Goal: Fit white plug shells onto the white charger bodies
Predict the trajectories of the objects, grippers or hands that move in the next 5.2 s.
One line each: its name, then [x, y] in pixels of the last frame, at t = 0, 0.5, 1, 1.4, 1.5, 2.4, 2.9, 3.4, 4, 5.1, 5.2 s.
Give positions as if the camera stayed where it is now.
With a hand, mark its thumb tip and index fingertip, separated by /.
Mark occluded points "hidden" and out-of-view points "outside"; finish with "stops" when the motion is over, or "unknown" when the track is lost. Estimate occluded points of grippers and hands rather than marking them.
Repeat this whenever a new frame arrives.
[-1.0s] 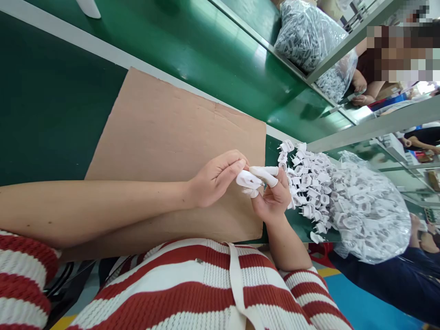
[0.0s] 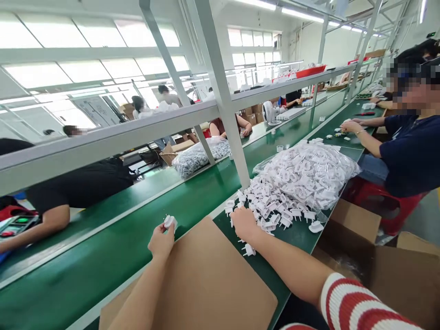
white charger body: [170, 224] [20, 310] stops
white two-pin plug shell: [168, 220] [8, 311] stops
white two-pin plug shell: hidden [220, 231] [213, 247] [212, 250] [214, 250] [213, 257] [215, 257] [214, 259] [212, 251] stops
left hand: [172, 223]/[167, 224] [198, 242]/[181, 236] [208, 248]/[212, 240] [208, 249]/[209, 243] [209, 250]/[210, 244] [208, 251]/[210, 254] [209, 254]/[211, 256] [210, 255]/[212, 257] [211, 255]/[212, 248] [209, 250]/[211, 246] [208, 249]/[210, 246]
right hand: [239, 225]/[233, 222] [227, 233]/[216, 230] [218, 251]/[202, 241] [211, 252]/[207, 237] [211, 250]/[210, 236] [216, 254]/[214, 255] [223, 250]/[217, 251] [221, 252]/[217, 252] [218, 246]/[215, 247] [216, 229]/[217, 222] [215, 229]/[216, 223]

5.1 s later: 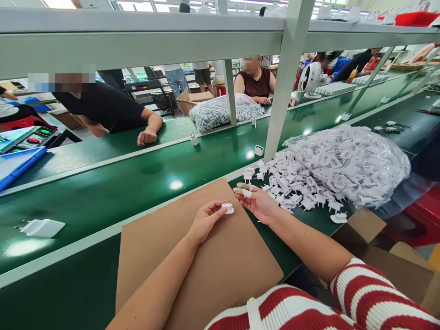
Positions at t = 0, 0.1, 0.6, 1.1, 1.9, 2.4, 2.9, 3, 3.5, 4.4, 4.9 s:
white charger body: [259, 150] [259, 150] [259, 150] [259, 150] [233, 162] [221, 182] [218, 228] [219, 229] [218, 230] [217, 233] [215, 233]
white two-pin plug shell: [228, 208] [227, 208] [230, 206] [229, 215] [229, 223] [231, 203] [226, 206] [227, 209] [219, 226] stops
left hand: [227, 208]/[227, 205] [227, 207]/[226, 205] [227, 208]/[226, 205] [202, 196]/[213, 199] [236, 166]/[223, 162] [222, 185]/[217, 173] [232, 233]/[225, 214] [231, 231]/[228, 224] stops
right hand: [239, 191]/[239, 185] [238, 192]/[238, 186] [227, 214]/[229, 206] [234, 218]/[228, 213] [238, 223]/[232, 222] [233, 203]/[230, 202] [228, 209]/[227, 201] [228, 207]/[228, 203] [228, 228]/[216, 221] [230, 225]/[218, 224] [230, 222]/[223, 223]

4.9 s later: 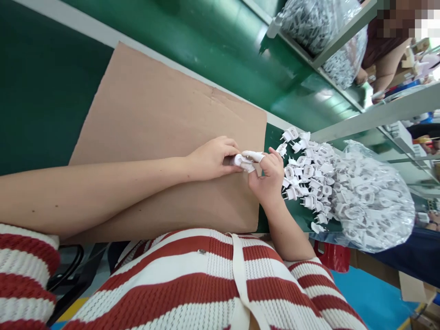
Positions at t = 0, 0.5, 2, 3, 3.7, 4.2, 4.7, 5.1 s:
white charger body: [233, 160] [328, 168] hidden [319, 182] [259, 70] hidden hidden hidden
white two-pin plug shell: hidden hidden hidden [341, 173] [264, 61] hidden hidden hidden
white two-pin plug shell: hidden hidden hidden hidden hidden [257, 154] [252, 160] [250, 160]
left hand: [244, 169]/[241, 165] [238, 156]/[249, 151] [241, 152]/[239, 165] [242, 160]/[235, 146] [236, 76]/[226, 62] [252, 125]/[247, 127] [257, 159]/[251, 159] [257, 158]/[249, 156]
right hand: [251, 164]/[244, 159] [241, 164]/[248, 149] [241, 172]/[245, 157] [262, 151]/[269, 138] [273, 155]/[274, 143] [254, 155]/[260, 148] [248, 159]/[251, 153] [247, 160]/[251, 154]

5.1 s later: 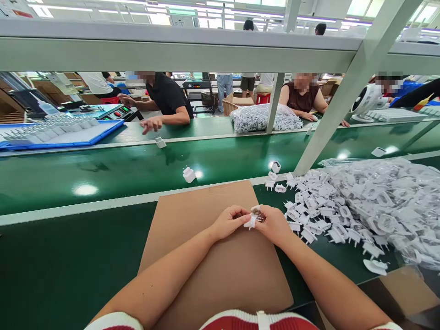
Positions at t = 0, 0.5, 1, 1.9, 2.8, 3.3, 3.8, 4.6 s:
white charger body: [276, 168] [276, 168] [276, 168] [241, 168] [251, 223] [250, 227] [253, 225] [241, 224]
white two-pin plug shell: [251, 221] [249, 212] [261, 199] [250, 220] [246, 221] [240, 227] [241, 226] [240, 222]
left hand: [251, 217]/[250, 218] [246, 207]/[247, 215] [251, 211]/[249, 217] [250, 173]/[240, 167] [250, 231]/[247, 227] [250, 232]/[246, 229] [251, 232]/[245, 230] [244, 229]/[244, 222]
right hand: [249, 221]/[252, 215] [254, 216]/[249, 211] [260, 201]/[259, 198] [251, 225]/[251, 221] [253, 221]/[248, 216] [248, 225]/[240, 220] [249, 224]/[240, 220] [243, 226]/[238, 218]

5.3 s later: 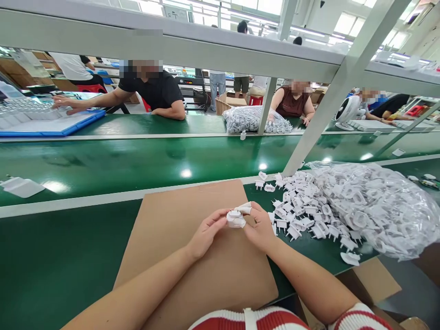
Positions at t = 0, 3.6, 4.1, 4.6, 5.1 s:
white charger body: [234, 218] [108, 182] stops
white two-pin plug shell: [234, 215] [102, 179] stops
right hand: [239, 220]/[233, 212] [257, 200]/[256, 187] [262, 195]/[253, 186] [244, 204]/[246, 195] [251, 195]/[249, 196]

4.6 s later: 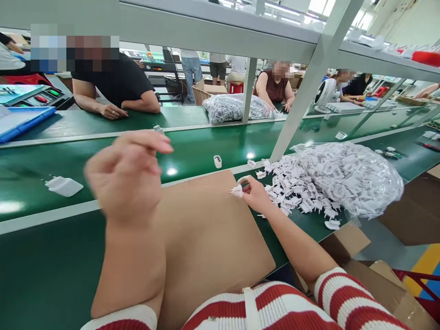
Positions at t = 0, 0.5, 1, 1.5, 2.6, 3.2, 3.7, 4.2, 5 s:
white charger body: [218, 161] [209, 162] [224, 193] [230, 210] [225, 214] [228, 210] [218, 193] [172, 166] [172, 166]
white two-pin plug shell: [236, 191] [241, 185] [243, 186] [235, 203] [228, 210] [229, 209] [217, 188] [169, 162] [169, 162]
white two-pin plug shell: hidden hidden hidden hidden hidden hidden hidden [251, 181] [237, 200]
left hand: [169, 140]/[173, 161] [215, 169]/[200, 165] [224, 198]/[223, 195] [233, 214]/[231, 210] [232, 216]/[231, 209] [224, 216]/[230, 200] [224, 196]/[219, 190] [192, 168]/[177, 161] [236, 204]/[235, 198]
right hand: [236, 193]/[238, 184] [243, 183]/[241, 184] [243, 187]/[242, 179] [235, 205]/[231, 197] [232, 208]/[226, 207] [231, 209]/[223, 203] [258, 187]/[257, 176] [254, 190]/[250, 184] [241, 200]/[236, 198]

